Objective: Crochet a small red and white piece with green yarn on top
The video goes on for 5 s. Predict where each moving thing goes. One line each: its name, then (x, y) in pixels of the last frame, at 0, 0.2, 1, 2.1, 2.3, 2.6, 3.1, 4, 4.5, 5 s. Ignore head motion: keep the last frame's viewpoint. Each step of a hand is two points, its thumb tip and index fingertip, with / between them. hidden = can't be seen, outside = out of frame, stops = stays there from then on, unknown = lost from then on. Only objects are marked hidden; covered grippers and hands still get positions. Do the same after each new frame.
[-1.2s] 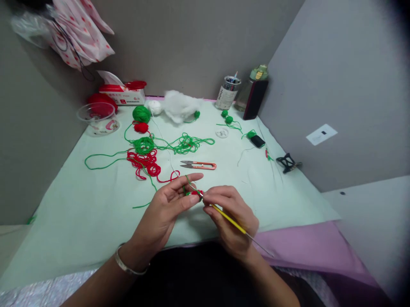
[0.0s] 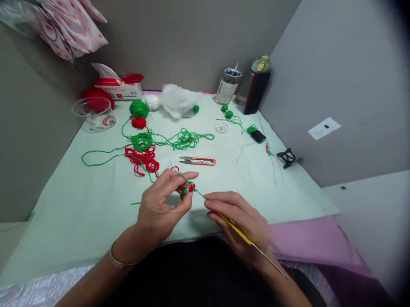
yellow-handled crochet hook: (237, 230) (237, 232) (251, 217) (247, 199) (246, 200) (243, 198) (243, 198) (241, 198) (234, 195) (235, 192)
small red, white and green crochet piece: (189, 189) (189, 190) (197, 191) (197, 196) (197, 196) (198, 198) (198, 198) (198, 201) (202, 205) (207, 216)
left hand: (188, 189)/(201, 175) (186, 187)/(200, 178) (199, 191)/(199, 186) (203, 196)/(200, 191) (204, 196)/(201, 193) (205, 196)/(200, 195) (204, 197)/(201, 195) (205, 200)/(200, 199) (207, 205)/(210, 189) (209, 209)/(216, 190)
right hand: (211, 213)/(199, 205) (211, 214)/(200, 207) (221, 207)/(217, 204) (226, 194)/(222, 196) (226, 195)/(222, 197) (225, 193)/(221, 197) (226, 191)/(222, 195) (224, 194)/(219, 198) (225, 198)/(217, 198) (224, 195)/(217, 203)

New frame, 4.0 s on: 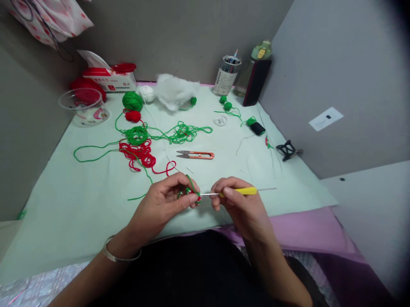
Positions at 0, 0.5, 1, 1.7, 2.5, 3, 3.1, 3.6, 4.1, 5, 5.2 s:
yellow-handled crochet hook: (239, 192) (232, 189) (232, 185) (230, 184) (226, 184) (229, 180) (231, 179) (234, 178) (235, 178) (242, 178) (246, 179)
small red, white and green crochet piece: (194, 195) (199, 199) (203, 211) (208, 225) (214, 232) (212, 222) (212, 218) (209, 215) (207, 211) (207, 206) (206, 206)
left hand: (201, 194)/(196, 194) (203, 199)/(207, 183) (206, 204)/(213, 184) (210, 215)/(220, 190) (213, 223)/(225, 191) (209, 214)/(215, 180) (208, 212)/(212, 178) (206, 209)/(209, 176) (203, 206)/(205, 176) (207, 205)/(209, 179) (205, 206)/(209, 181)
right hand: (221, 188)/(216, 192) (222, 192)/(214, 192) (221, 189)/(214, 197) (222, 193)/(214, 202) (220, 192)/(215, 207) (222, 185)/(216, 198) (222, 183)/(216, 197) (223, 182)/(217, 194) (222, 181)/(217, 193) (229, 179)/(224, 188) (229, 179)/(226, 188)

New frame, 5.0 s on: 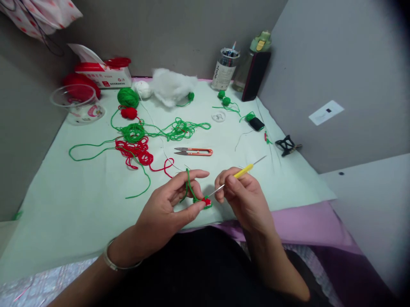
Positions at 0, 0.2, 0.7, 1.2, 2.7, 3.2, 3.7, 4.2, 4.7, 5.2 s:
yellow-handled crochet hook: (240, 174) (245, 175) (256, 179) (243, 186) (228, 197) (232, 187) (238, 183) (244, 184) (238, 195) (241, 196)
small red, white and green crochet piece: (205, 203) (204, 203) (203, 199) (200, 192) (195, 190) (197, 195) (204, 191) (209, 190) (199, 186) (200, 186)
left hand: (205, 202)/(207, 176) (203, 203)/(207, 177) (205, 197)/(202, 166) (203, 187)/(200, 161) (198, 181)/(182, 147) (155, 147)/(167, 144) (141, 147)/(141, 147) (84, 129)/(129, 149) (198, 177)/(204, 165) (202, 178)/(204, 164)
right hand: (227, 175)/(223, 184) (227, 176)/(224, 184) (236, 178)/(229, 182) (220, 182)/(215, 177) (202, 188)/(194, 185) (202, 187)/(203, 187) (209, 183)/(211, 183) (213, 182)/(216, 183) (205, 184)/(203, 182) (210, 181)/(202, 177)

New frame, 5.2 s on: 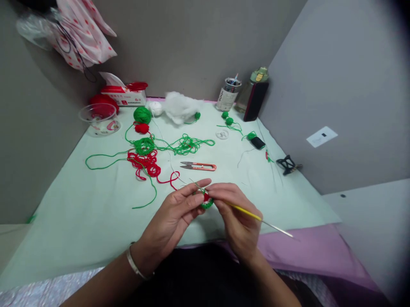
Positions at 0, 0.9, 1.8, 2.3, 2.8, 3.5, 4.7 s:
yellow-handled crochet hook: (243, 211) (245, 205) (215, 231) (242, 197) (229, 233) (241, 198) (237, 213)
small red, white and green crochet piece: (206, 200) (194, 204) (195, 201) (195, 205) (201, 202) (195, 209) (202, 208)
left hand: (208, 193)/(210, 179) (197, 195)/(204, 178) (205, 193)/(206, 180) (200, 194)/(204, 182) (207, 196)/(210, 182) (203, 199)/(208, 185) (210, 200)/(204, 174)
right hand: (215, 196)/(209, 192) (223, 200)/(216, 198) (204, 209)/(196, 200) (226, 193)/(219, 194) (207, 207)/(199, 199) (224, 196)/(217, 195) (212, 202)/(205, 194)

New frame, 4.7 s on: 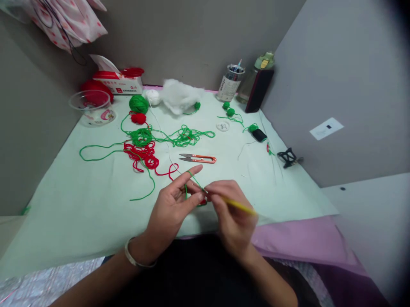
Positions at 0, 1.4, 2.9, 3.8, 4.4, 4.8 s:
yellow-handled crochet hook: (238, 206) (241, 209) (202, 138) (210, 130) (202, 142) (205, 141)
small red, white and green crochet piece: (202, 200) (198, 204) (183, 150) (185, 150) stops
left hand: (210, 192)/(204, 165) (206, 188)/(208, 174) (186, 147)/(186, 152) (189, 148)/(190, 144) (189, 150)/(184, 153) (189, 148)/(185, 148)
right hand: (211, 194)/(205, 186) (214, 197)/(207, 188) (191, 139)/(192, 153) (200, 131)/(199, 143) (188, 149)/(189, 145) (187, 151)/(192, 145)

